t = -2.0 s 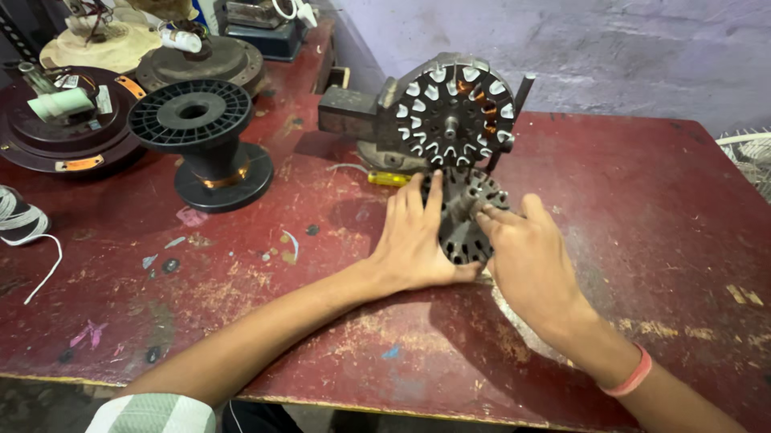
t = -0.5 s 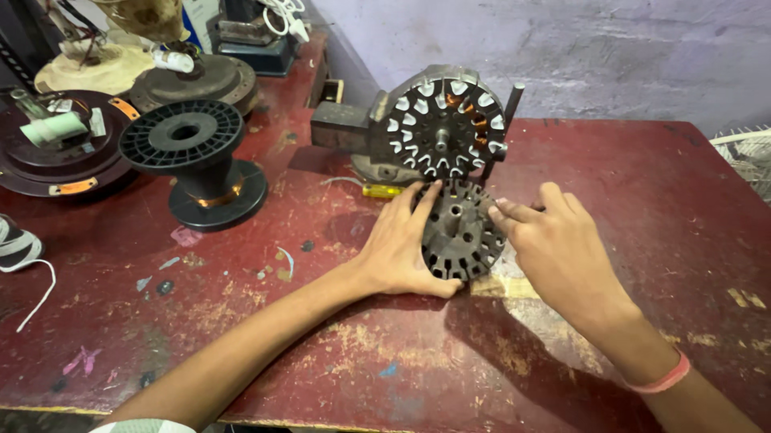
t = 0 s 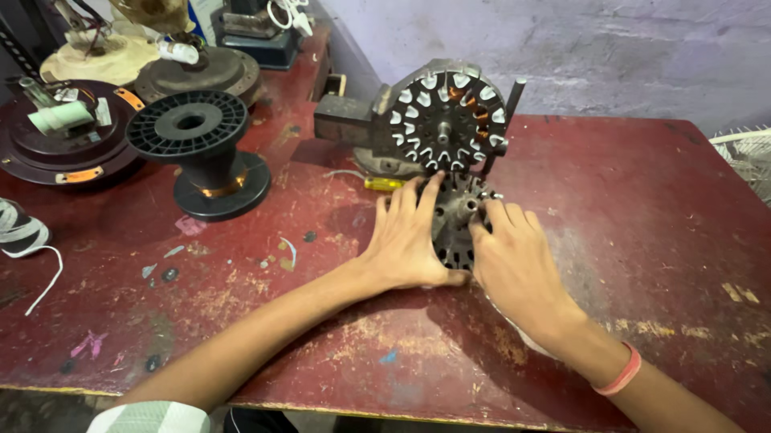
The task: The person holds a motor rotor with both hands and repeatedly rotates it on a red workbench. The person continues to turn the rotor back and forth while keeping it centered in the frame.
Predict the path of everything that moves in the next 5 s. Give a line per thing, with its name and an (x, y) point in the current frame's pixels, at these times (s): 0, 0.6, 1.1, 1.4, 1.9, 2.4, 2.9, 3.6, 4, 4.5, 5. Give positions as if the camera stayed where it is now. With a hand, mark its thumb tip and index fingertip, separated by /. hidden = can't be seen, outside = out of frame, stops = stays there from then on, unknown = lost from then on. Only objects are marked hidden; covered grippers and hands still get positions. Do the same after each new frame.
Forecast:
small brown piece of sandpaper: (477, 220) (479, 219) (475, 204) (474, 222) (476, 221) (483, 225) (492, 230) (468, 191) (469, 193) (465, 191) (468, 200)
right hand: (485, 248)/(479, 227) (481, 238)/(481, 222) (498, 252)/(479, 197) (491, 275)/(479, 219) (494, 273)/(480, 219) (506, 273)/(483, 221) (507, 282)/(494, 231) (483, 243)/(467, 192) (486, 240)/(480, 223) (483, 235)/(466, 191) (486, 252)/(466, 199)

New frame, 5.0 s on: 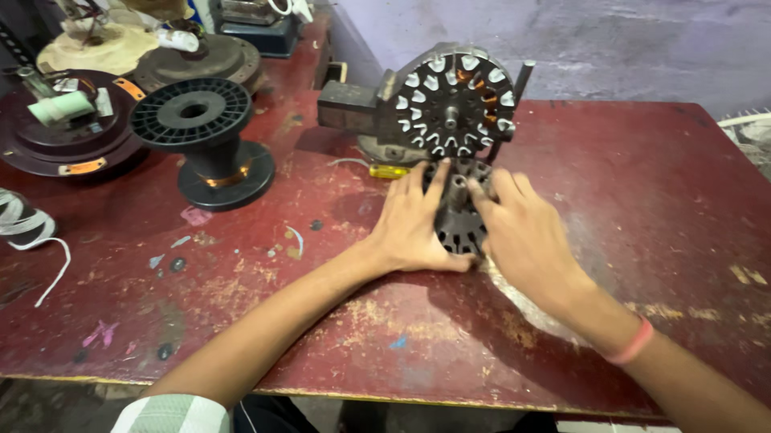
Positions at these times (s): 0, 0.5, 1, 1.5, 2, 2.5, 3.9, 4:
small brown piece of sandpaper: (476, 182) (484, 173) (475, 188) (476, 187) (500, 196) (480, 184) (486, 182) (488, 186)
right hand: (494, 234)/(473, 180) (512, 198)/(480, 167) (482, 220)/(469, 188) (484, 198)/(483, 185) (507, 192)/(500, 179) (510, 213)/(483, 186) (493, 193)/(488, 178) (490, 198)/(484, 182)

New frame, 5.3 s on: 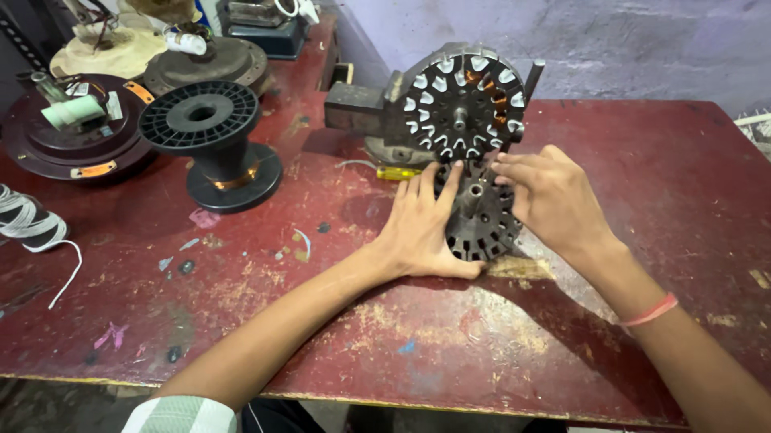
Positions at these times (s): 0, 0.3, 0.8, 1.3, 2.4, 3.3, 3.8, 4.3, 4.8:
small brown piece of sandpaper: (493, 166) (493, 172) (487, 195) (496, 185) (505, 184) (477, 224) (484, 228) (484, 231) (509, 205)
right hand: (509, 185)/(492, 173) (510, 191)/(491, 181) (513, 211)/(492, 201) (520, 204)/(497, 200) (527, 210)/(504, 194) (504, 249)/(476, 230) (500, 246)/(486, 239) (515, 255)/(487, 238) (512, 228)/(500, 209)

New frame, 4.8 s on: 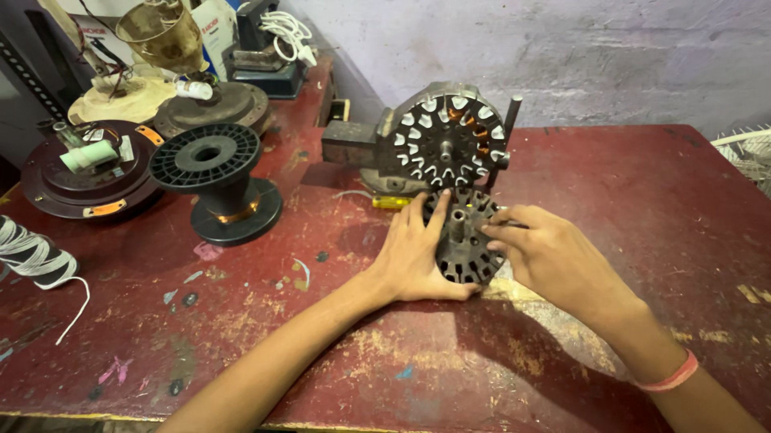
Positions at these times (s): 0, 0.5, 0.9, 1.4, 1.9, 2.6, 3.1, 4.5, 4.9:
small brown piece of sandpaper: (493, 226) (470, 236) (468, 244) (506, 217) (493, 227) (481, 219) (476, 242) (458, 265) (477, 221)
right hand: (497, 248)/(485, 230) (482, 261)/(471, 244) (477, 265)/(464, 249) (496, 221)/(492, 203) (482, 228)/(476, 211) (482, 238)/(482, 220) (471, 259)/(477, 249) (473, 285)/(463, 268) (491, 245)/(477, 223)

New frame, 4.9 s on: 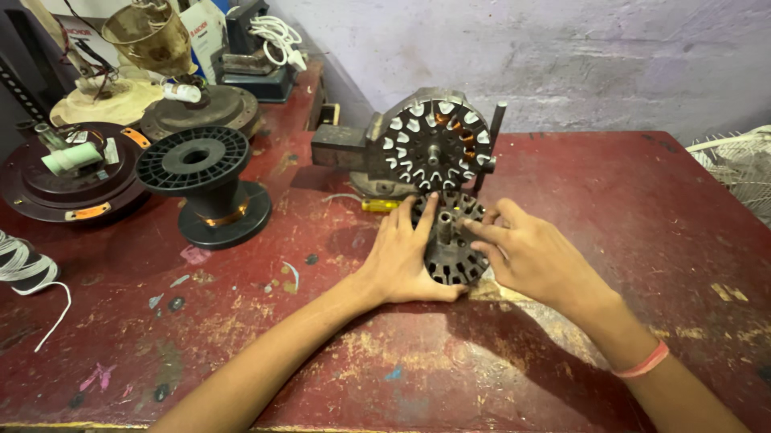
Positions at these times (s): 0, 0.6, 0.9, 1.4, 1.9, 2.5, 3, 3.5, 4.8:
small brown piece of sandpaper: (465, 225) (468, 222) (471, 227) (479, 228) (458, 253) (474, 234) (485, 231) (442, 273) (458, 248)
right hand: (478, 248)/(466, 227) (476, 228)/(473, 218) (475, 231)/(474, 219) (479, 232)/(476, 222) (463, 274)/(455, 261) (480, 246)/(475, 239) (493, 240)/(487, 232) (466, 291)/(446, 277) (477, 263)/(463, 253)

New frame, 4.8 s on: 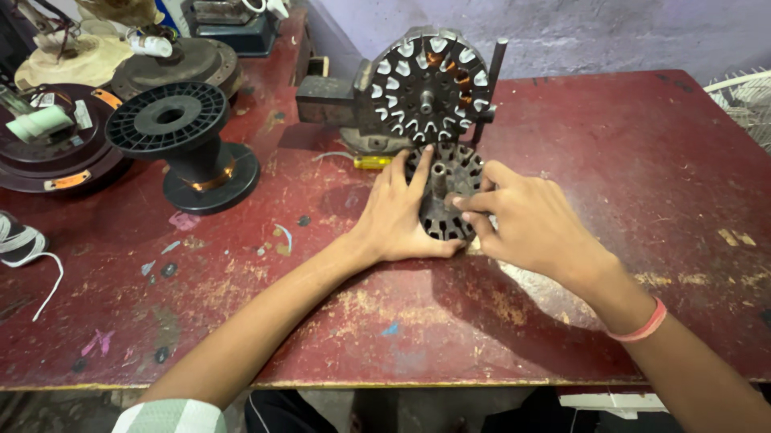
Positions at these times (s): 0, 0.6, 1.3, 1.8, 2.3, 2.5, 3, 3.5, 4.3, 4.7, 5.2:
small brown piece of sandpaper: (454, 202) (448, 206) (448, 208) (467, 188) (452, 207) (442, 219) (460, 204) (444, 223) (461, 187) (446, 228) (439, 222)
right hand: (474, 217)/(460, 207) (465, 227)/(451, 213) (468, 225)/(453, 212) (480, 207)/(467, 195) (468, 225)/(454, 214) (463, 232)/(445, 221) (478, 218)/(462, 207) (472, 239)/(449, 226) (472, 205)/(463, 191) (465, 246)/(452, 237) (454, 240)/(443, 230)

